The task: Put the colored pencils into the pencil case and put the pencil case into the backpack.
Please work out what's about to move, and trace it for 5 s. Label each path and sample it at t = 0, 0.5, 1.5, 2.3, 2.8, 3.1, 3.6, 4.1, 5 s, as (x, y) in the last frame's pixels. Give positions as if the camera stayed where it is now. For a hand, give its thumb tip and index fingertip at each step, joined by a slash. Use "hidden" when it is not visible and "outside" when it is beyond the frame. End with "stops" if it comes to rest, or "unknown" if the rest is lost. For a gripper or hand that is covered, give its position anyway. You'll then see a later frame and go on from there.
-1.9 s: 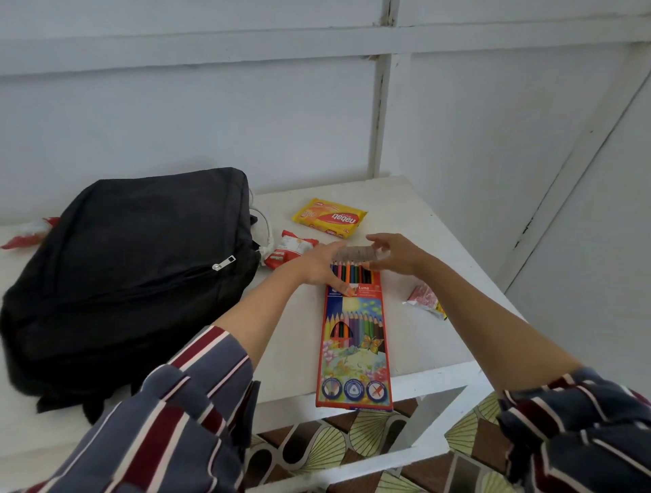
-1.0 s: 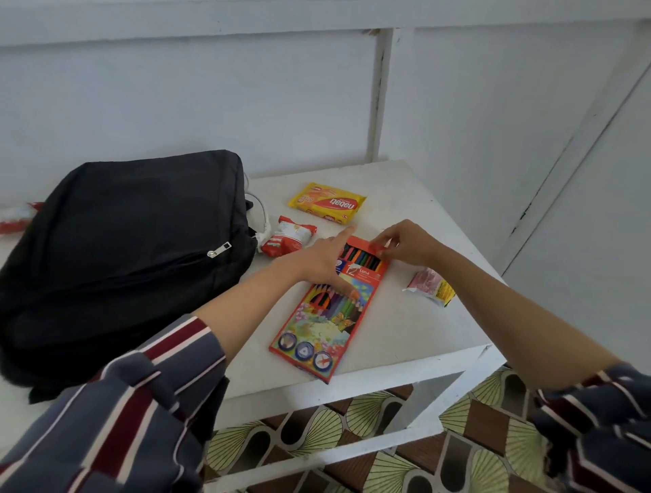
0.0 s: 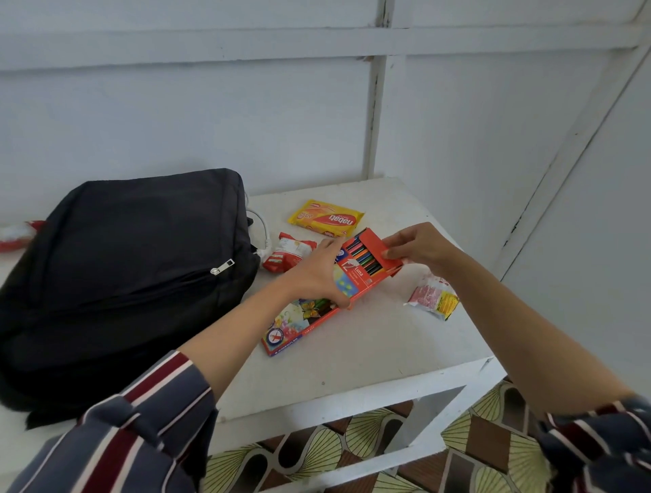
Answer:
red colored pencil box: (331, 292) (326, 291) (323, 290) (329, 289) (324, 267) (257, 304) (201, 349) (216, 294) (215, 290)
black backpack: (127, 285) (127, 285) (127, 285) (127, 285) (132, 279) (141, 283) (143, 281) stops
left hand: (354, 306)/(349, 238) (357, 303)/(348, 228) (358, 288)/(353, 223) (362, 296)/(355, 219) (223, 296)/(225, 266) (134, 353)/(145, 304) (106, 367)/(120, 348) (75, 244)/(83, 232) (75, 255)/(103, 247)
right hand: (383, 251)/(381, 246) (371, 257)/(372, 250) (372, 244)/(364, 243) (356, 253)/(347, 246) (371, 259)/(348, 227) (285, 286)/(285, 254) (229, 338)/(245, 282) (243, 279)/(255, 256) (248, 269)/(249, 250)

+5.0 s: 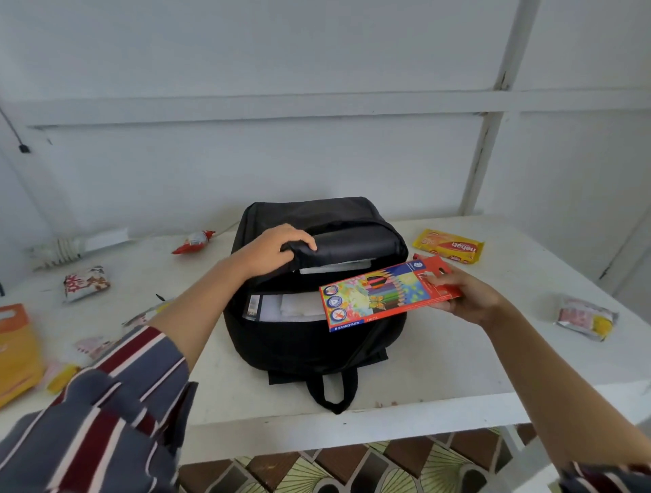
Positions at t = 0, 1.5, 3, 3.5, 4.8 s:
red colored pencil box: (388, 293) (366, 270) (346, 248) (348, 242) (353, 258)
black backpack: (316, 283) (328, 291) (330, 286) (333, 288) (337, 285)
left hand: (287, 254)/(315, 249) (302, 246)/(307, 216) (299, 248)/(307, 217) (298, 248)/(306, 218) (294, 292)/(306, 277)
right hand: (424, 276)/(418, 262) (400, 273)/(410, 259) (341, 277)/(355, 247) (319, 274)/(332, 246) (341, 290)/(338, 273)

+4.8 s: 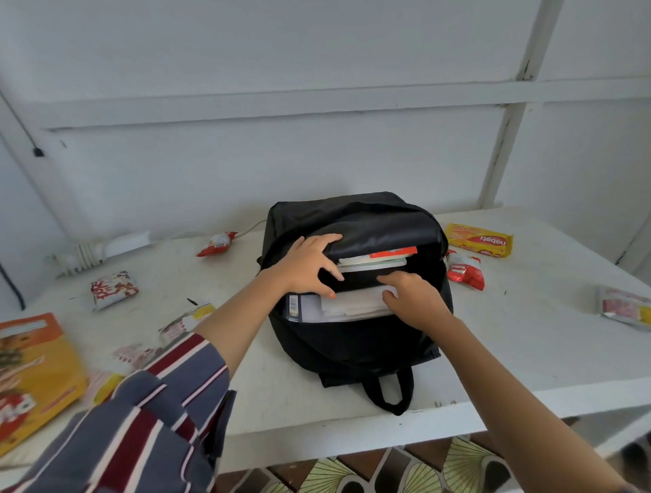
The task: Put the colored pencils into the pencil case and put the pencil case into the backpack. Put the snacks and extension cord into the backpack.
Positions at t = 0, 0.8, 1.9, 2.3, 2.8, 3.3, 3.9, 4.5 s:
black backpack: (356, 283) (349, 251) (349, 251) (349, 251) (349, 251) (364, 245) (360, 266) (363, 279)
yellow pineapple snack pouch: (31, 378) (31, 378) (18, 374) (49, 344) (214, 341) (359, 338) (408, 345) (360, 280)
left hand: (335, 291)/(345, 275) (44, 368)/(34, 342) outside outside (164, 360)/(157, 310) (275, 298)/(272, 283) (307, 279)/(330, 257) (321, 244)/(319, 214)
right hand: (384, 288)/(377, 271) (125, 350)/(111, 321) (4, 363)/(4, 334) (31, 341)/(31, 306) (214, 351)/(208, 308) (367, 344)/(356, 300) (417, 328)/(391, 294) (366, 271)/(358, 240)

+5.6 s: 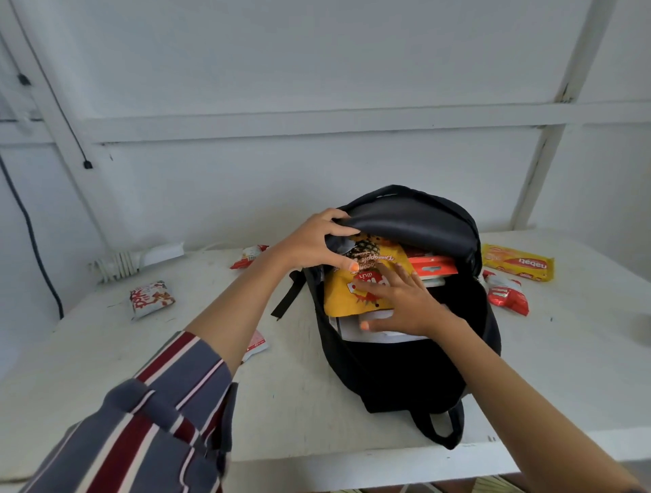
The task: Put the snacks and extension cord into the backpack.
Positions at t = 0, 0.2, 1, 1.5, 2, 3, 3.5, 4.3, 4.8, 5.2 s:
black backpack: (402, 297) (402, 297) (403, 297) (401, 298) (397, 300) (412, 271) stops
yellow pineapple snack pouch: (366, 272) (363, 270) (353, 269) (349, 273) (350, 289) (373, 296) stops
white power strip with cord: (137, 260) (137, 260) (137, 260) (137, 260) (137, 260) (137, 260) (137, 260) (139, 259) (142, 260) (133, 241)
left hand: (356, 262)/(360, 229) (355, 262)/(359, 229) (357, 266)/(359, 232) (357, 275)/(361, 241) (352, 293)/(359, 273) (197, 283)/(189, 259) (122, 280)/(113, 254) (135, 274)/(121, 245) (135, 277)/(130, 252) (128, 261)/(120, 229)
right hand: (360, 320)/(354, 274) (354, 307)/(349, 274) (343, 294)/(346, 261) (342, 298)/(342, 261) (363, 312)/(358, 275) (231, 281)/(223, 253) (185, 274)/(188, 252) (152, 263)/(152, 243) (156, 261)/(152, 246) (146, 245)/(143, 223)

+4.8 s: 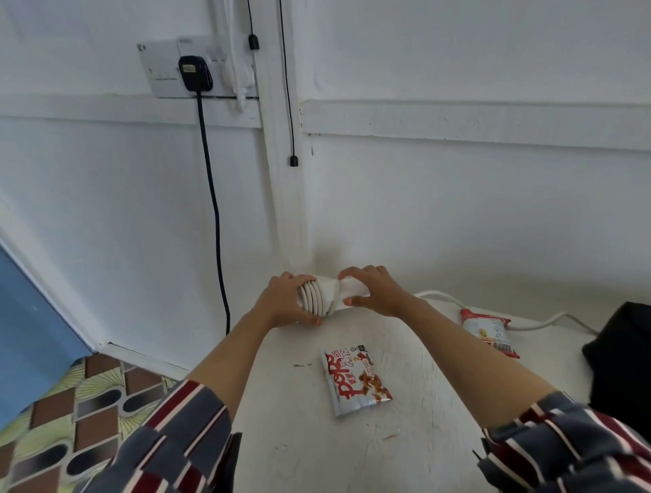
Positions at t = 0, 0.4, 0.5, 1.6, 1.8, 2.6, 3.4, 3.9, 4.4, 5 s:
white power strip with cord: (328, 295) (336, 281) (340, 283) (387, 315) (389, 314) (399, 310) (400, 302) (403, 283) (411, 233) (516, 273)
left hand: (323, 323)/(313, 279) (329, 312)/(322, 258) (334, 312)/(326, 255) (388, 348)/(377, 290) (386, 350)/(379, 296) (413, 341)/(390, 266) (411, 335)/(399, 257) (403, 323)/(388, 243) (418, 267)/(389, 196) (492, 301)/(498, 224)
right hand: (344, 301)/(339, 276) (355, 293)/(352, 256) (357, 296)/(355, 256) (403, 322)/(398, 269) (402, 324)/(399, 269) (404, 322)/(416, 263) (409, 315)/(431, 262) (544, 218)/(521, 189) (444, 304)/(440, 285) (549, 287)/(562, 280)

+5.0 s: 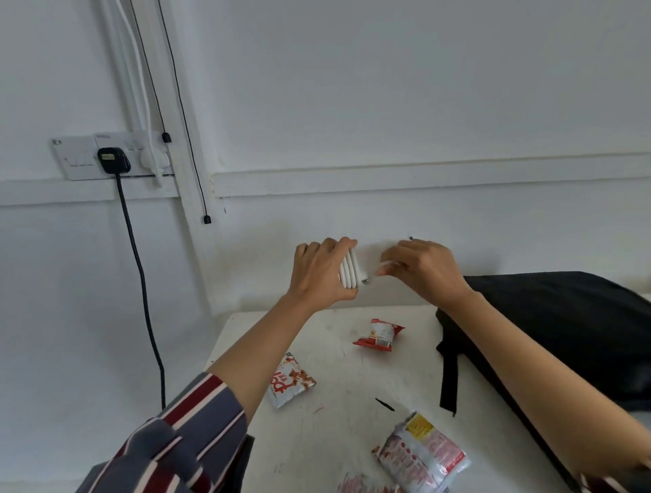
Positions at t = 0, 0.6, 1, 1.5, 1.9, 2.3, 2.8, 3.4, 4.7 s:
white power strip with cord: (361, 263) (395, 243) (377, 242) (418, 265) (443, 236) (442, 208) (507, 241) (571, 257) (566, 234)
left hand: (359, 287)/(351, 239) (405, 263)/(378, 223) (388, 264)/(361, 224) (431, 288)/(411, 234) (466, 258)/(449, 212) (457, 225)/(431, 190) (508, 265)/(495, 220) (581, 279)/(563, 217) (570, 250)/(561, 206)
right hand: (376, 266)/(385, 262) (426, 257)/(450, 235) (451, 265)/(446, 284) (425, 218)/(424, 223) (459, 249)/(454, 260) (468, 253)/(481, 264) (526, 241)/(533, 235) (582, 233)/(587, 223) (592, 256)/(576, 250)

